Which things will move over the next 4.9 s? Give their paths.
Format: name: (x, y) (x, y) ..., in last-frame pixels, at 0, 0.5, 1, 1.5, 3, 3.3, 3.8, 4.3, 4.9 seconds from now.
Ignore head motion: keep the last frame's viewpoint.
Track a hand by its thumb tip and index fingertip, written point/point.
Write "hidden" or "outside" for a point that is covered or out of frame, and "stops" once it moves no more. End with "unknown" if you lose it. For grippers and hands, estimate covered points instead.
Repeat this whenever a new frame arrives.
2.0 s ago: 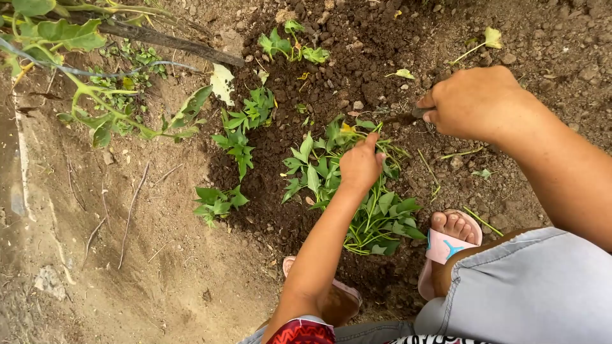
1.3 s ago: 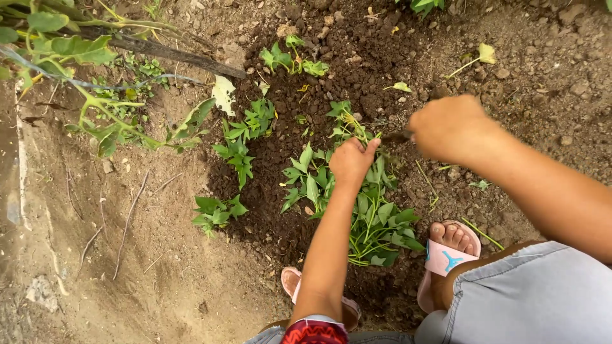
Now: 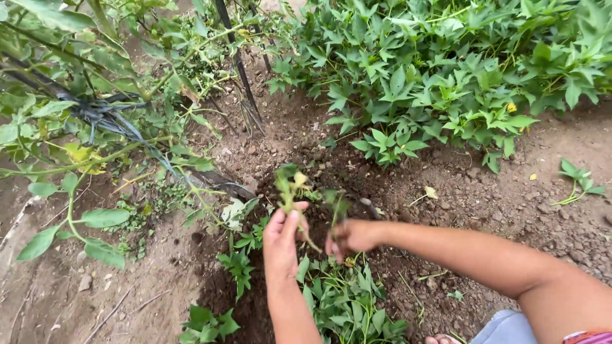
sweet potato cuttings with green and yellow leaves: (291, 194) (300, 196) (307, 196) (287, 212) (311, 193) (326, 184) (349, 183) (345, 184) (353, 185)
left hand: (297, 213)/(305, 207) (313, 215)/(312, 210) (326, 214)/(326, 211) (301, 213)/(301, 211) (327, 209)/(330, 206) (327, 212)/(335, 211) (341, 215)/(349, 212) (339, 211)/(350, 217) (354, 220)/(353, 209)
right hand: (333, 247)/(330, 255) (322, 208)/(319, 203) (331, 220)/(324, 204) (346, 190)/(343, 186) (334, 219)/(335, 230) (338, 218)/(336, 209) (339, 203)/(338, 203) (340, 210)/(339, 207) (348, 211)/(352, 208)

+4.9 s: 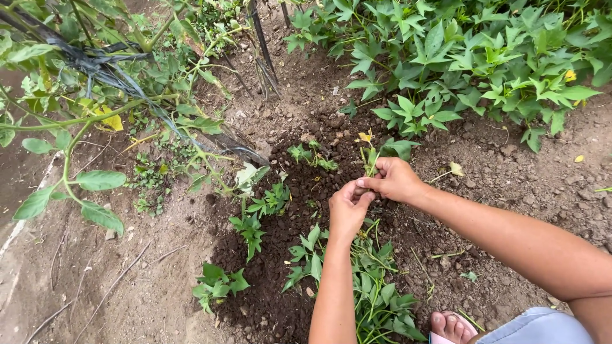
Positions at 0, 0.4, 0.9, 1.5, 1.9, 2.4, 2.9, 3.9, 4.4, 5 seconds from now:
right hand: (365, 184)/(370, 181) (366, 172)/(369, 172) (366, 177)/(366, 176) (363, 180)/(364, 179) (366, 181)/(369, 180) (371, 168)/(374, 178) (365, 179)/(368, 175) (367, 176)/(371, 171) (366, 173)/(368, 172) (370, 171)/(374, 185)

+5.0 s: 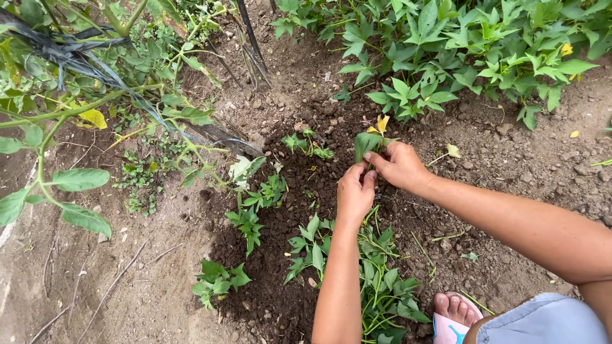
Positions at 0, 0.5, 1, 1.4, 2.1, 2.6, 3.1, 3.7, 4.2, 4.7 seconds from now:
small soil-covered digging knife: hidden hidden hidden hidden (391, 142) (382, 162) (377, 162) (380, 158) hidden hidden
sweet potato cuttings with green and yellow leaves: (371, 142) (371, 141) (364, 147) (351, 143) (322, 153) (315, 158) (315, 175) (330, 177) (330, 183) (329, 185)
left hand: (369, 171)/(372, 171) (369, 168)/(372, 168) (361, 171)/(367, 164) (362, 168)/(363, 162) (347, 163)/(344, 158) (342, 165)/(336, 160) (342, 171)/(337, 169) (357, 181)/(351, 178) (355, 188)/(351, 184) (353, 186)/(349, 184)
right hand: (367, 156)/(371, 171) (366, 160)/(367, 154) (367, 157)/(371, 148) (388, 172)/(389, 160) (416, 150)/(417, 143) (409, 168)/(399, 159) (401, 171)/(388, 163) (397, 169)/(407, 170) (398, 176)/(393, 168) (390, 176)/(389, 172)

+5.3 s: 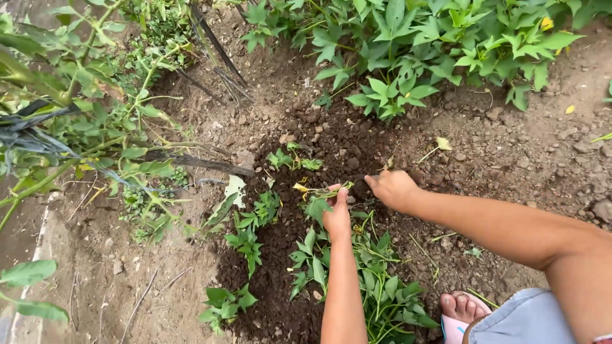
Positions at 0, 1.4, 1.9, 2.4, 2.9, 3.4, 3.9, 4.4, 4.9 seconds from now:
small soil-covered digging knife: hidden (371, 162) (373, 162) (374, 158) (371, 120) (372, 152) (375, 146) (376, 159) (360, 164)
sweet potato cuttings with green and yellow leaves: (318, 199) (325, 200) (325, 200) (330, 169) (349, 161) stops
left hand: (345, 191)/(340, 198) (352, 199)/(347, 201) (351, 194)/(346, 199) (349, 171)/(344, 170) (348, 173)/(347, 172) (352, 173)/(346, 171) (363, 194)/(343, 186) (359, 191)/(339, 180) (356, 195)/(341, 183)
right hand: (381, 187)/(372, 178) (396, 155)/(406, 161) (395, 164)/(398, 162) (388, 157)/(387, 153) (390, 124)/(390, 120) (386, 161)/(393, 162) (397, 157)/(390, 147) (405, 176)/(397, 162) (383, 169)/(367, 162)

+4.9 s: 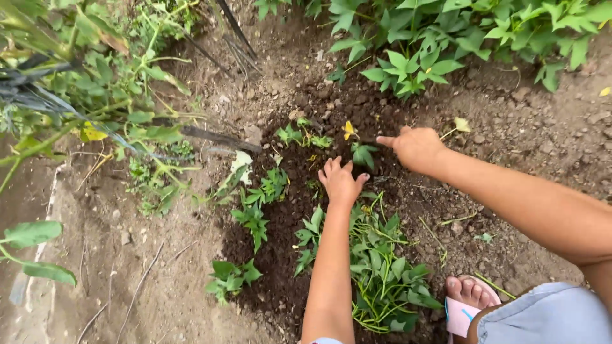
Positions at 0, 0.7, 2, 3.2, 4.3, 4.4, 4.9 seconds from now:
small soil-covered digging knife: (373, 142) (370, 186) hidden hidden (411, 146) (398, 144) (376, 132)
left hand: (365, 176)/(350, 163) (349, 181)/(351, 174) (379, 177)/(384, 169) (388, 186)/(394, 176) (434, 184)/(419, 159) (417, 177)/(407, 155) (386, 161)/(393, 149)
right hand: (398, 149)/(381, 141) (407, 201)/(385, 188) (395, 172)/(397, 172) (406, 184)/(408, 186) (424, 163)/(417, 151) (415, 160)/(414, 149) (390, 146)/(381, 130)

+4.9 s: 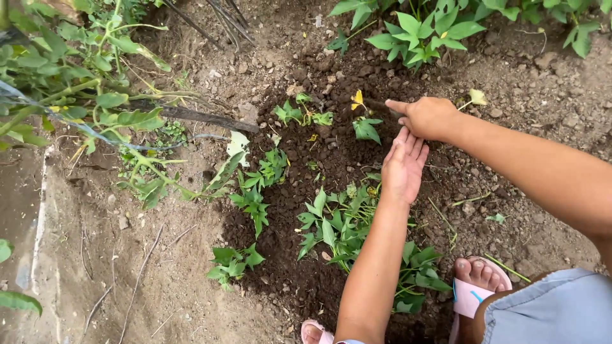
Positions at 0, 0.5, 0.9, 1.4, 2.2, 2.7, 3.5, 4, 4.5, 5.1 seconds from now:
small soil-covered digging knife: (386, 107) (399, 100) (401, 114) (404, 113) hidden hidden (388, 132) (375, 138) (364, 145) (358, 147)
left hand: (397, 140)/(404, 126) (416, 133)/(423, 117) (436, 138)/(417, 126) (437, 138)/(427, 119) (402, 138)/(430, 135) (412, 143)/(431, 134) (413, 133)/(420, 122) (409, 144)/(403, 136) (412, 142)/(394, 139) (404, 147)/(388, 143)
right hand: (402, 123)/(391, 105) (423, 123)/(409, 104) (425, 145)/(413, 120) (432, 137)/(421, 125) (424, 149)/(431, 152) (429, 150)/(434, 156) (417, 142)/(418, 148) (412, 144)/(397, 144) (410, 155)/(384, 148) (408, 155)/(372, 149)

